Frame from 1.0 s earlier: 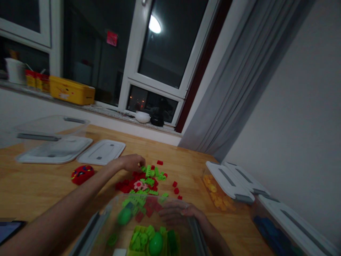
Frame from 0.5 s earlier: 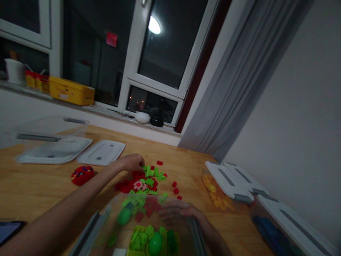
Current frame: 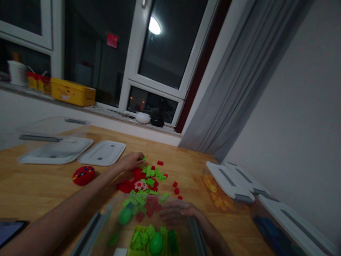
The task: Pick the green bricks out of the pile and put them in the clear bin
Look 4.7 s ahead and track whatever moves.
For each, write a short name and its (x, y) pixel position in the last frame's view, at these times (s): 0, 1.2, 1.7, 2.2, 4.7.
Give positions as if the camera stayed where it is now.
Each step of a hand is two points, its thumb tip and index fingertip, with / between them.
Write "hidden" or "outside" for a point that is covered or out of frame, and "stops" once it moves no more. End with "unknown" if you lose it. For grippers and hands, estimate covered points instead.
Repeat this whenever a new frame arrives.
small green brick: (143, 159) (145, 166) (145, 164) (143, 165) hidden
left hand: (144, 161)/(143, 160) (145, 169)/(145, 167) (146, 167)/(144, 166) (142, 168)/(142, 170) (166, 186)/(175, 189)

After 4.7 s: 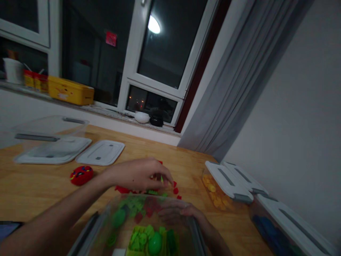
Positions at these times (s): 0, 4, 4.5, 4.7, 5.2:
left hand: (165, 186)/(174, 189) (138, 173)/(141, 178) (139, 173)/(142, 174) (139, 171)/(141, 173) (138, 165)/(140, 167)

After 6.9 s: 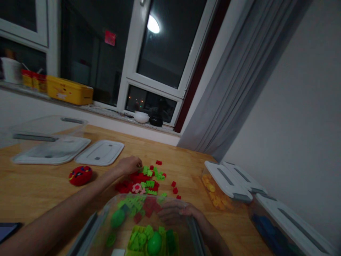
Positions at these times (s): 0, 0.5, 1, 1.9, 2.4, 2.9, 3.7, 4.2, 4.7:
light green brick: (141, 169) (139, 169) (139, 169) (139, 170) (138, 169) (163, 173) hidden hidden (121, 249)
left hand: (139, 169)/(141, 170) (139, 168)/(138, 172) (137, 167)/(138, 172) (142, 169)/(138, 174) (138, 167)/(137, 170) (161, 176)/(168, 173) outside (161, 166)/(162, 166) (152, 174)/(153, 176)

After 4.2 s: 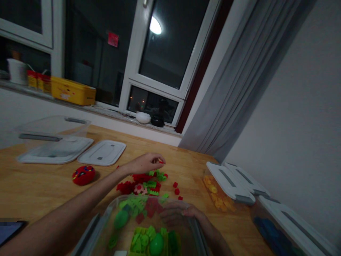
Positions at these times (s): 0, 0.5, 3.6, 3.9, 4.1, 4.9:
left hand: (163, 166)/(164, 167) (154, 174)/(154, 177) (165, 248)/(187, 235) (160, 164)/(162, 164) (153, 165)/(155, 164) (148, 172)/(153, 175)

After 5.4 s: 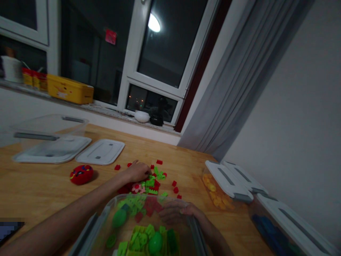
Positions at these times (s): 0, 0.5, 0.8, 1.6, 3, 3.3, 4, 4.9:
curved green brick: hidden hidden (150, 172) (149, 172) (147, 172) (146, 172) (149, 171) (171, 216)
left hand: (147, 176)/(151, 178) (146, 175)/(151, 178) (147, 170)/(151, 172) (145, 172)/(148, 172) (144, 169)/(145, 170) (145, 167)/(146, 168) (146, 170)/(149, 170) (169, 216)/(178, 219)

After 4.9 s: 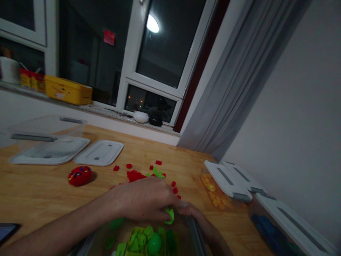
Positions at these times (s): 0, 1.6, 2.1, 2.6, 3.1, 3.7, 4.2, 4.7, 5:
thin green brick: hidden (151, 178) (152, 175) (160, 176) (168, 215) hidden hidden hidden hidden
green studded brick: (149, 184) (149, 184) (149, 184) (149, 184) hidden hidden hidden hidden (152, 175)
left hand: (167, 216)/(176, 220) (152, 180)/(153, 180) (151, 176)/(148, 180) (162, 170)/(165, 174) (158, 225)/(163, 234) (170, 197)/(175, 200) (153, 183)/(159, 177) unknown

